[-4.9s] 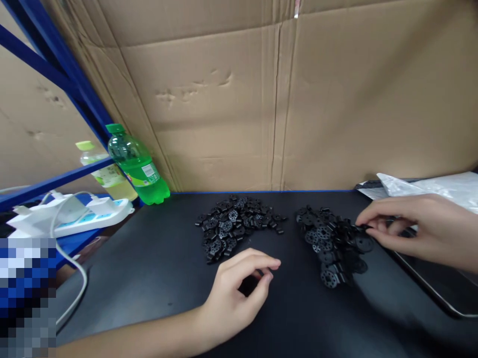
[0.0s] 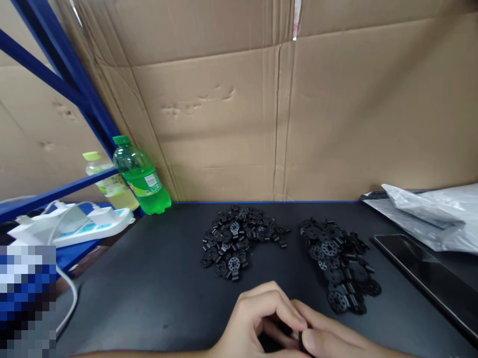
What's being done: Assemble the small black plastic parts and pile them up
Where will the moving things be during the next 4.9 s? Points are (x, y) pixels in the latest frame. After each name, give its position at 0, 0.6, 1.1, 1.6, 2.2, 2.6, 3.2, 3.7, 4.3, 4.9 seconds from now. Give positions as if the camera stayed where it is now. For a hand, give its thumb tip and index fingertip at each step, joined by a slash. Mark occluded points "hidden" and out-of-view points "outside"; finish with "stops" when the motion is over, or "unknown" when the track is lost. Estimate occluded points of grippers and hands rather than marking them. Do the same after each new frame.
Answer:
black plastic hinged disc part: (300, 339) (304, 347) (305, 335) (294, 310) (297, 317) (344, 215) hidden hidden hidden hidden
left hand: outside/(309, 343) outside/(302, 357) outside/(299, 348) (285, 297)/(279, 294) (275, 303)/(277, 324) (276, 298)/(282, 319) (280, 313)/(294, 334) (281, 336)/outside (244, 268)/(233, 261) outside/(314, 332)
right hand: (295, 334)/(288, 344) (291, 338)/(282, 346) (305, 344)/(289, 338) (300, 335)/(273, 270) (300, 322)/(298, 317) (354, 214)/(347, 212) (351, 224)/(335, 217) (362, 214)/(346, 213) (313, 344)/outside (301, 324)/(290, 338)

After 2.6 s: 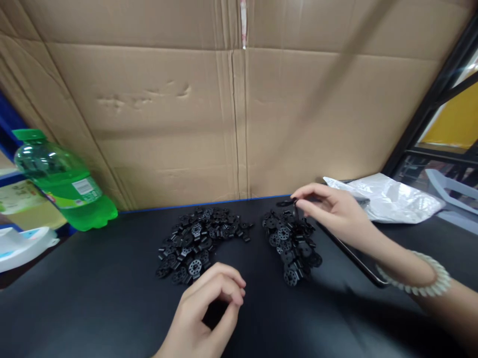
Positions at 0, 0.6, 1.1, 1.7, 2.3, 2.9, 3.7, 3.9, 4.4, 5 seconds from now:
black plastic hinged disc part: hidden hidden hidden hidden (255, 319) (257, 324) (261, 305) (252, 305) (249, 310) (254, 315)
left hand: (234, 293)/(238, 312) (236, 306)/(248, 321) (238, 328)/(259, 345) (204, 272)/(192, 267) (275, 341)/(265, 313) (278, 351)/(266, 325) (259, 315)/(247, 315) (249, 294)/(249, 286) (245, 299)/(240, 289) (243, 303)/(239, 305)
right hand: (295, 202)/(292, 202) (297, 212)/(287, 208) (303, 202)/(293, 203) (264, 325)/(255, 352) (252, 309)/(246, 327) (249, 317)/(247, 336) (254, 301)/(244, 310) (261, 332)/(230, 282) (255, 351)/(240, 273) (259, 322)/(253, 319)

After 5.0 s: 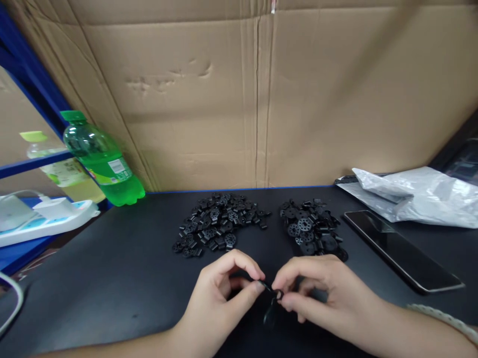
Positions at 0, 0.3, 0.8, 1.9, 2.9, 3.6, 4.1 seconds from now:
black plastic hinged disc part: (272, 297) (289, 264) hidden hidden hidden hidden hidden
left hand: (261, 285)/(257, 286) (260, 283)/(261, 274) (258, 287)/(266, 287) (273, 339)/outside (274, 343)/outside (248, 273)/(241, 274) (257, 280)/(266, 266)
right hand: (277, 305)/(271, 301) (295, 259)/(287, 262) (317, 202)/(306, 204) (369, 213)/(365, 218) (289, 191)/(288, 195) (271, 316)/(266, 337) (274, 284)/(276, 279)

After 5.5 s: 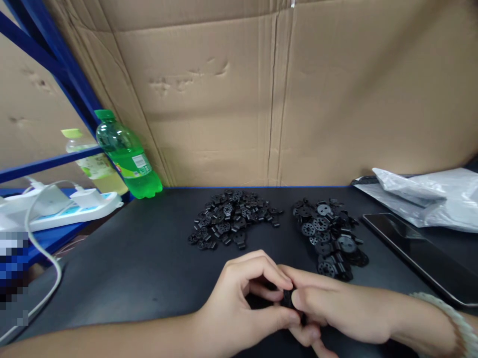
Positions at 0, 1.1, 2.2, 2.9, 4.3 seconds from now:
black plastic hinged disc part: (288, 298) (279, 282) (283, 289) (282, 275) hidden
left hand: (302, 324)/(293, 299) (276, 271)/(268, 264) (278, 275)/(272, 280) (273, 271)/(277, 268) (272, 289)/(294, 292)
right hand: (294, 313)/(279, 303) (297, 323)/(293, 321) (286, 322)/(258, 295) (281, 313)/(256, 278) (343, 187)/(327, 188)

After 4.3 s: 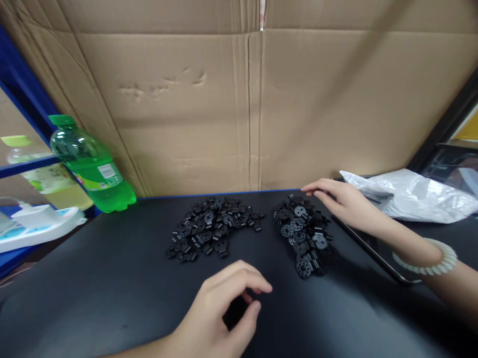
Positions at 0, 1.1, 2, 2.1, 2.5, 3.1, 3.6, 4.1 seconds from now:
black plastic hinged disc part: hidden hidden (261, 290) (263, 291) (266, 307) (263, 303) (264, 307) (267, 301)
left hand: (253, 296)/(273, 296) (259, 325)/(259, 317) (270, 305)/(272, 279) (271, 310)/(272, 281) (278, 336)/(275, 295) (276, 327)/(274, 297) (280, 323)/(272, 310) (282, 319)/(272, 305)
right hand: (315, 190)/(303, 192) (277, 281)/(273, 297) (272, 277)/(266, 274) (270, 282)/(258, 284) (269, 295)/(245, 305) (262, 308)/(247, 295) (260, 300)/(243, 317) (260, 286)/(250, 316)

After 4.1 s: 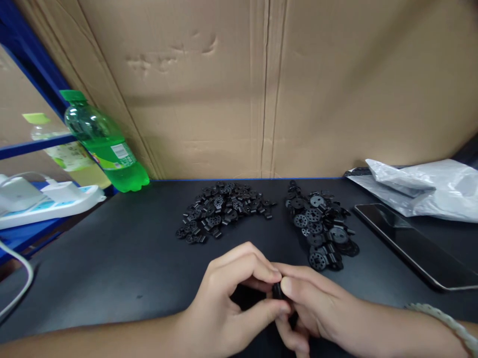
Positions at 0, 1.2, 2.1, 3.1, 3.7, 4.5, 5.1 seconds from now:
black plastic hinged disc part: (278, 291) (277, 271) hidden hidden hidden hidden hidden
black plastic hinged disc part: hidden hidden hidden hidden (275, 291) (278, 301) (281, 294)
left hand: (293, 311)/(283, 296) (267, 272)/(255, 278) (268, 275)/(265, 276) (235, 234)/(234, 242) (280, 312)/(289, 275) (294, 330)/(294, 298) (295, 316)/(294, 284)
right hand: (271, 275)/(258, 302) (281, 267)/(276, 265) (343, 202)/(332, 197) (272, 302)/(269, 300) (272, 298)/(277, 294) (271, 301)/(247, 278) (271, 293)/(243, 277)

